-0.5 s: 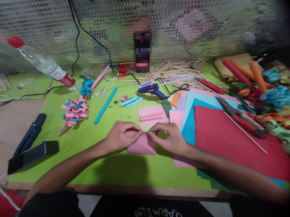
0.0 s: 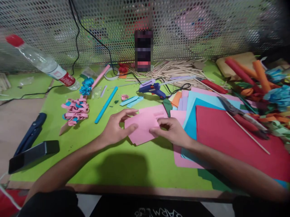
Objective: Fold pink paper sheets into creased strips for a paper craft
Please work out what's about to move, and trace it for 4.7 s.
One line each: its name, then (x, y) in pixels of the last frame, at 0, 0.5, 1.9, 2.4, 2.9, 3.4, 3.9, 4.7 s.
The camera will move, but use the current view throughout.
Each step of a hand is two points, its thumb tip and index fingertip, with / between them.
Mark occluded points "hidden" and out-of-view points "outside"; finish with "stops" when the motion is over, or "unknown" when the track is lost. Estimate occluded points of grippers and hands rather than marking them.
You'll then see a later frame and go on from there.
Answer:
pink paper sheet: (142, 128) (142, 128) (144, 130) (145, 139) (148, 139) (144, 149) (151, 146) (141, 150)
left hand: (140, 127)/(138, 112) (134, 117)/(132, 116) (141, 136)/(146, 127) (143, 140)/(145, 138) (134, 123)/(132, 124) (146, 146)/(147, 144) (128, 118)/(129, 119) (141, 139)/(141, 141)
right hand: (150, 130)/(157, 135) (151, 133)/(159, 139) (153, 134)/(150, 127) (153, 140)/(153, 140) (159, 128)/(160, 131) (148, 146)/(151, 149) (160, 132)/(163, 135) (153, 137)/(151, 136)

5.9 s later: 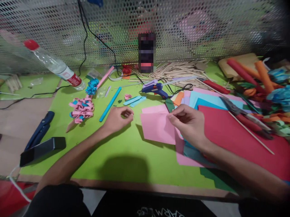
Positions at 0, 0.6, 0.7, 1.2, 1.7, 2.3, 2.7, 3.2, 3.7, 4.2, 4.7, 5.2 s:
pink paper sheet: (158, 128) (156, 127) (151, 130) (146, 146) (143, 135) (148, 125) (145, 127) (144, 128) (149, 133) (149, 144) (155, 130) (148, 142)
left hand: (133, 116)/(134, 116) (135, 112)/(136, 113) (139, 118)/(140, 115) (147, 137)/(147, 136) (141, 126)/(139, 127) (145, 141)/(145, 110) (134, 111)/(134, 109) (140, 118)/(137, 108) (144, 135)/(147, 125) (147, 143)/(150, 143) (133, 117)/(133, 117) (145, 137)/(145, 137)
right hand: (167, 115)/(172, 119) (168, 115)/(172, 119) (164, 118)/(167, 121) (154, 135)/(152, 135) (161, 121)/(160, 121) (157, 121)/(165, 126) (156, 126)/(165, 130) (154, 132)/(151, 124) (156, 131)/(153, 126) (155, 144)/(150, 143) (166, 130)/(168, 131) (157, 134)/(154, 134)

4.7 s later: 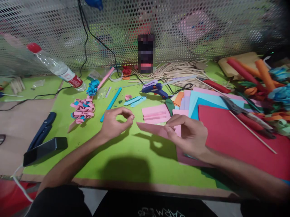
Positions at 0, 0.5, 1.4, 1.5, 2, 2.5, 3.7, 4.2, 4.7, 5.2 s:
pink paper sheet: (155, 130) (148, 142) (152, 126) (153, 124) (149, 134) (148, 136) (147, 137) (146, 138) (137, 138) (134, 140)
left hand: (134, 117)/(134, 117) (145, 136)/(145, 136) (140, 133)/(142, 120) (138, 132)/(143, 123) (140, 158)/(138, 148) (143, 139)/(145, 132) (144, 140)/(145, 130) (144, 141)/(144, 131) (141, 141)/(143, 132) (140, 140)/(141, 135)
right hand: (166, 129)/(167, 130) (157, 133)/(154, 134) (161, 123)/(158, 122) (161, 120)/(157, 117) (164, 127)/(156, 125) (155, 141)/(149, 133) (156, 140)/(150, 131) (154, 141)/(151, 131) (156, 142)/(151, 132) (155, 144)/(150, 137)

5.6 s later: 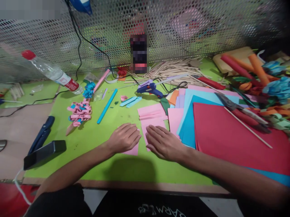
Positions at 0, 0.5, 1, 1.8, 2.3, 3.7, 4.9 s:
pink paper sheet: (130, 145) (127, 142) (127, 142) (127, 142) (127, 142) (130, 145) (138, 143)
pink paper half-sheet: (154, 133) (153, 134) (152, 130) (152, 124) (153, 123) (155, 116) (155, 116)
folded pink paper strips: (150, 116) (151, 114) (150, 114) (146, 110) (147, 110) (147, 111) (154, 107)
left hand: (140, 136)/(140, 132) (144, 119)/(146, 113) (143, 117)/(145, 113) (141, 114)/(142, 110) (142, 117)/(144, 114) (135, 140)/(138, 136) (150, 113)/(151, 111)
right hand: (148, 146)/(146, 135) (148, 150)/(147, 141) (151, 145)/(147, 138) (148, 142)/(148, 127) (151, 136)/(151, 124) (151, 141)/(152, 131) (149, 144)/(148, 137)

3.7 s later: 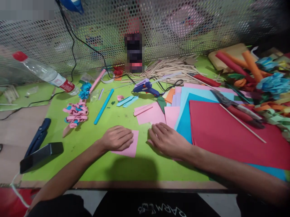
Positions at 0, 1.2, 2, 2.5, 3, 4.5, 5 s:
pink paper sheet: (127, 145) (136, 143) (136, 143) (136, 143) (136, 143) (137, 131) (145, 138)
folded pink paper strips: (144, 110) (150, 107) (152, 107) (154, 106) (154, 106) (151, 107) (151, 107)
left hand: (133, 140)/(135, 136) (147, 112)/(148, 110) (148, 115)/(150, 112) (151, 112)/(152, 110) (150, 113)/(153, 110) (136, 128)/(133, 125) (139, 134)/(138, 127)
right hand: (148, 140)/(149, 130) (147, 144)/(146, 137) (154, 123)/(157, 119) (158, 118)/(161, 114) (148, 137)/(151, 132) (152, 131)/(147, 119) (156, 136)/(150, 135)

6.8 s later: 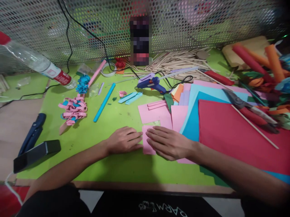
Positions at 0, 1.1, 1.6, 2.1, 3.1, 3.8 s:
left hand: (142, 146)/(142, 139) (143, 145)/(142, 135) (143, 145)/(144, 135) (143, 148)/(144, 135) (148, 149)/(145, 135) (148, 150)/(145, 135)
right hand: (156, 150)/(147, 141) (155, 153)/(148, 145) (154, 153)/(148, 144) (157, 155)/(148, 148) (156, 155)/(148, 148) (155, 152)/(151, 144)

